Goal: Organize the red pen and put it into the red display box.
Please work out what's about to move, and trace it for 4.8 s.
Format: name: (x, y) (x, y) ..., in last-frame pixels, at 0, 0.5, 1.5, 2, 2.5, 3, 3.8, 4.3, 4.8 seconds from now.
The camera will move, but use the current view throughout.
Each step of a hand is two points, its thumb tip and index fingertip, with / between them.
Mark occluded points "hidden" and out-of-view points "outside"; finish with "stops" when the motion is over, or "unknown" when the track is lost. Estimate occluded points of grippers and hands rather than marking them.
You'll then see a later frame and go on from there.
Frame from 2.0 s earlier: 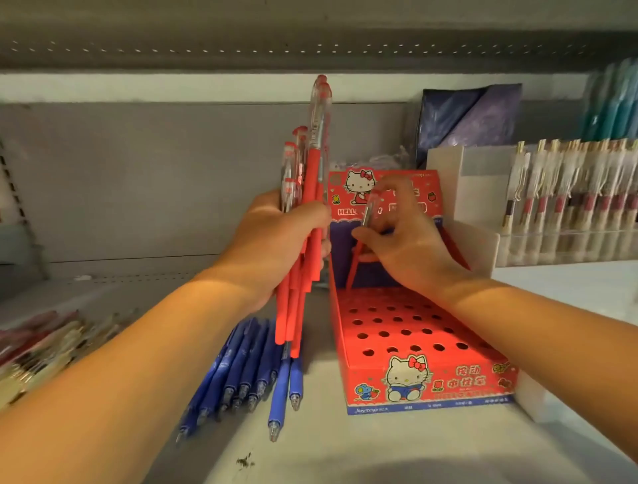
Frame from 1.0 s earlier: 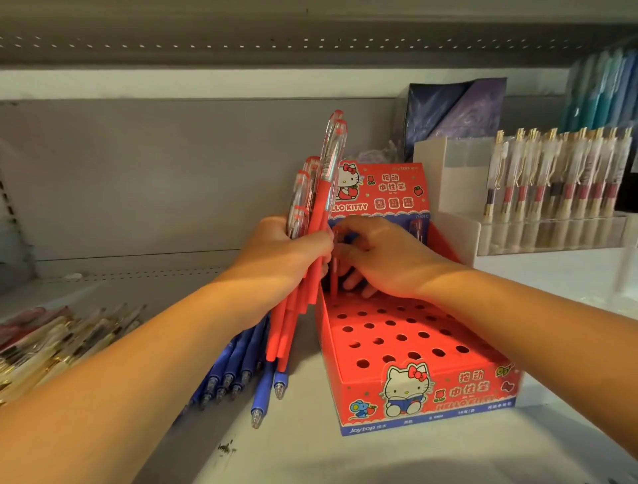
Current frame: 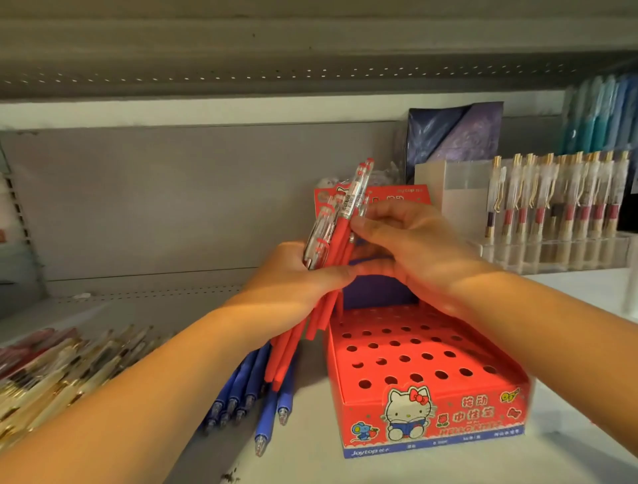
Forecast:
bunch of red pens: (316, 274) (307, 274) (308, 267) (311, 274) (312, 280) (298, 273) (306, 278) (323, 286) (308, 274)
red pen with clear cap: (345, 250) (364, 249) (362, 272) (357, 281) stops
red pen with clear cap: hidden hidden hidden (355, 226) (374, 230) (382, 261) (373, 278) stops
red pen with clear cap: hidden hidden hidden hidden hidden hidden hidden (371, 239) (401, 262)
left hand: (354, 267)/(346, 279) (337, 254)/(330, 273) (338, 245)/(330, 264) (350, 259)/(337, 272) (350, 259)/(342, 281) (327, 248)/(320, 268) (341, 253)/(332, 275) (367, 268)/(359, 286) (344, 252)/(336, 270)
right hand: (350, 224)/(349, 226) (380, 212)/(382, 214) (370, 258)/(356, 238) (363, 211)/(364, 208) (381, 200)/(382, 192) (374, 244)/(380, 206) (383, 256)/(366, 249) (391, 228)/(380, 218) (411, 208)/(416, 197)

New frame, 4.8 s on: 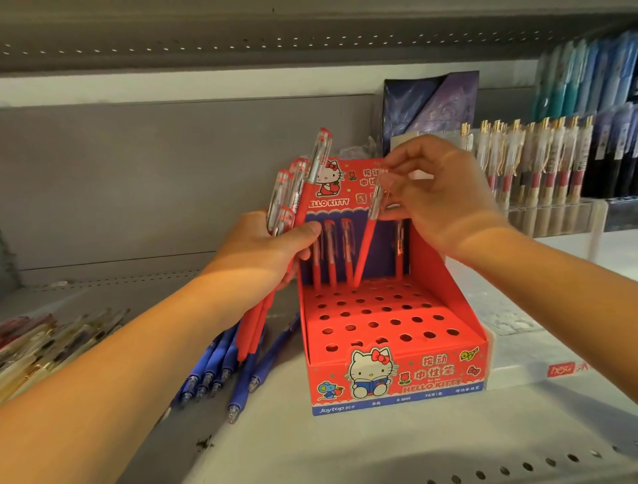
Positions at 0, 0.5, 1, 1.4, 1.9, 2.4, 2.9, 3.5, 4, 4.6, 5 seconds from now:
bunch of red pens: (278, 247) (279, 243) (282, 232) (291, 224) (298, 238) (285, 238) (284, 239) (292, 241) (280, 243) (264, 232) (269, 232)
red pen with clear cap: (368, 232) (372, 238) (366, 251) (373, 252) stops
red pen with clear cap: hidden hidden hidden (347, 173) (383, 184) (384, 235) (389, 245) (389, 251) stops
red pen with clear cap: hidden hidden hidden hidden hidden hidden hidden hidden (314, 242) (346, 241) (336, 255)
left hand: (314, 225)/(305, 243) (316, 220)/(306, 237) (320, 210)/(308, 229) (350, 199)/(331, 202) (352, 207)/(354, 225) (326, 212)/(323, 210) (327, 212)/(322, 206) (341, 207)/(336, 203) (321, 184)/(319, 199) (297, 176)/(297, 190) (303, 179)/(302, 193)
right hand: (381, 179)/(384, 166) (377, 193)/(371, 184) (371, 236)/(360, 221) (363, 191)/(363, 174) (396, 153)/(409, 141) (388, 207)/(369, 184) (412, 205)/(383, 187) (339, 213)/(330, 198) (339, 216)/(345, 192) (356, 205)/(360, 183) (347, 225)/(339, 208)

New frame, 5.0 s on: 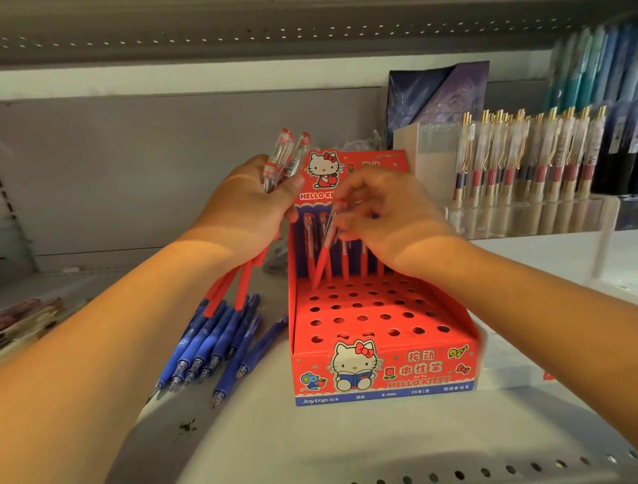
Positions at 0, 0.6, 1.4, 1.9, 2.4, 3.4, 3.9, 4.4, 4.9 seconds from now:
bunch of red pens: (261, 222) (272, 235) (263, 230) (263, 228) (263, 227) (279, 260) (249, 254) (256, 246) (261, 245)
red pen with clear cap: (326, 245) (313, 252) stops
red pen with clear cap: hidden (302, 210) (347, 217) (346, 231) (334, 243) (330, 251) stops
red pen with clear cap: hidden hidden hidden hidden hidden (305, 221) (376, 180) (356, 231) (353, 245)
left hand: (296, 168)/(295, 182) (321, 182)/(315, 207) (310, 181)/(305, 198) (310, 179)/(308, 200) (312, 180)/(309, 202) (350, 206)/(333, 238) (325, 203)/(308, 230) (293, 204)/(303, 189) (303, 198)/(297, 184)
right hand: (341, 217)/(331, 198) (327, 225)/(311, 190) (363, 185)/(356, 153) (360, 198)/(350, 174) (346, 219)/(328, 203) (332, 174)/(324, 184) (413, 117)/(406, 114) (355, 180)/(352, 184) (351, 206)/(356, 205)

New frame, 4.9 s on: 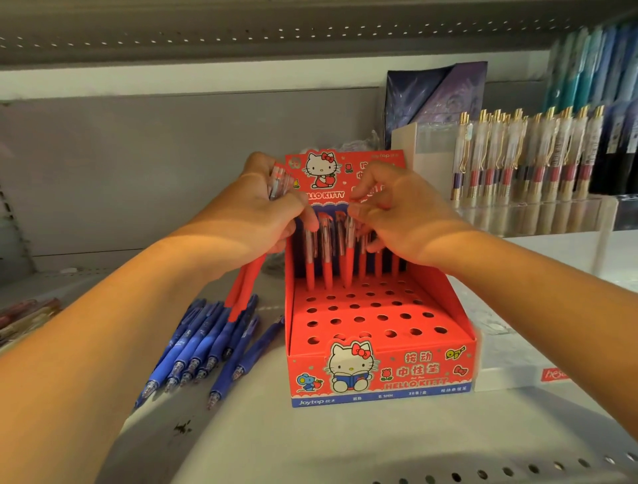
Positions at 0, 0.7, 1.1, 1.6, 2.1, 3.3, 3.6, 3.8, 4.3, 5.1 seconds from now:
bunch of red pens: (257, 245) (273, 237) (281, 242) (259, 229) (263, 232) hidden hidden hidden hidden hidden
red pen with clear cap: hidden hidden (297, 252) (356, 222) (366, 229) (363, 247) stops
red pen with clear cap: hidden hidden hidden hidden hidden (305, 225) (346, 212) (375, 220) (377, 233) (382, 242)
red pen with clear cap: hidden hidden hidden hidden hidden (289, 247) (280, 221) (276, 215) (278, 223) (295, 220)
left hand: (300, 198)/(293, 183) (309, 173)/(316, 155) (332, 180)/(349, 175) (293, 154)/(295, 176) (287, 184)/(296, 173) (325, 172)/(334, 173) (291, 147)/(284, 154) (279, 139)/(272, 149) (299, 156)/(314, 171) (319, 171)/(312, 151)
right hand: (349, 206)/(353, 204) (323, 219)/(297, 187) (309, 212)/(309, 191) (353, 170)/(362, 150) (357, 185)/(366, 173) (331, 182)/(336, 170) (356, 150)/(365, 137) (366, 175)/(365, 161) (373, 184)/(371, 178) (389, 205)/(380, 189)

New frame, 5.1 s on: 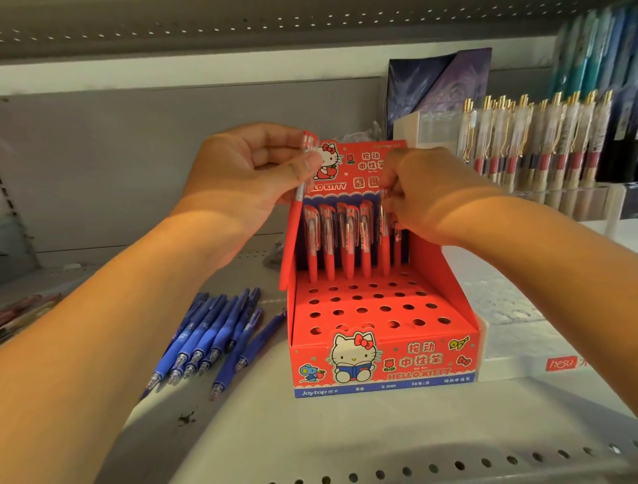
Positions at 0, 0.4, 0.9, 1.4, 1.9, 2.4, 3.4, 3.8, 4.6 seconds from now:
red pen with clear cap: (296, 212) (305, 201) (325, 207) (387, 212) (394, 222) (404, 236) hidden hidden hidden
left hand: (320, 160)/(312, 141) (315, 143)/(300, 129) (334, 158)/(320, 136) (296, 259)/(299, 236) (287, 263)/(311, 241) (291, 263)/(316, 242) (104, 247)/(107, 258) outside outside
right hand: (392, 196)/(382, 180) (390, 199)/(383, 198) (320, 202)/(322, 152) (377, 203)/(366, 144) (394, 210)/(377, 157) (406, 192)/(408, 188) (190, 248)/(188, 229) outside/(1, 281) outside

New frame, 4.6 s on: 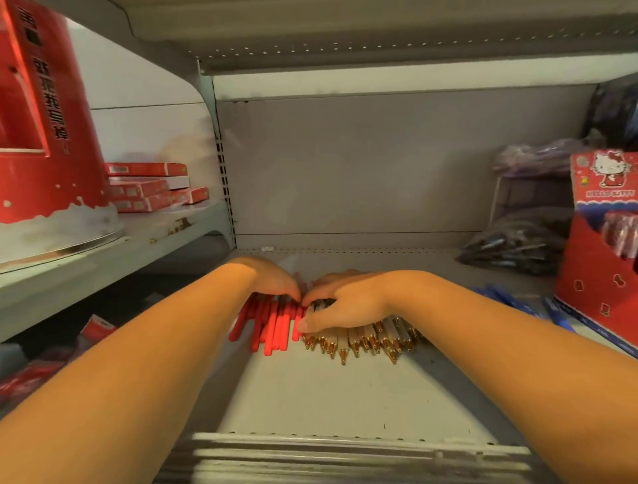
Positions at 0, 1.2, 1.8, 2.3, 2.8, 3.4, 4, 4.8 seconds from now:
bunch of red pens: (269, 314) (274, 307) (271, 291) (345, 229) (546, 224) outside outside outside
red pen with clear cap: hidden hidden hidden (385, 190) outside outside outside outside
left hand: (301, 302)/(281, 305) (286, 305)/(285, 303) (287, 288)/(279, 288) (373, 220)/(379, 218) (580, 210)/(555, 199) outside outside outside
right hand: (294, 321)/(297, 301) (303, 321)/(299, 301) (300, 309)/(299, 289) (377, 180)/(376, 187) (627, 169)/outside outside outside outside

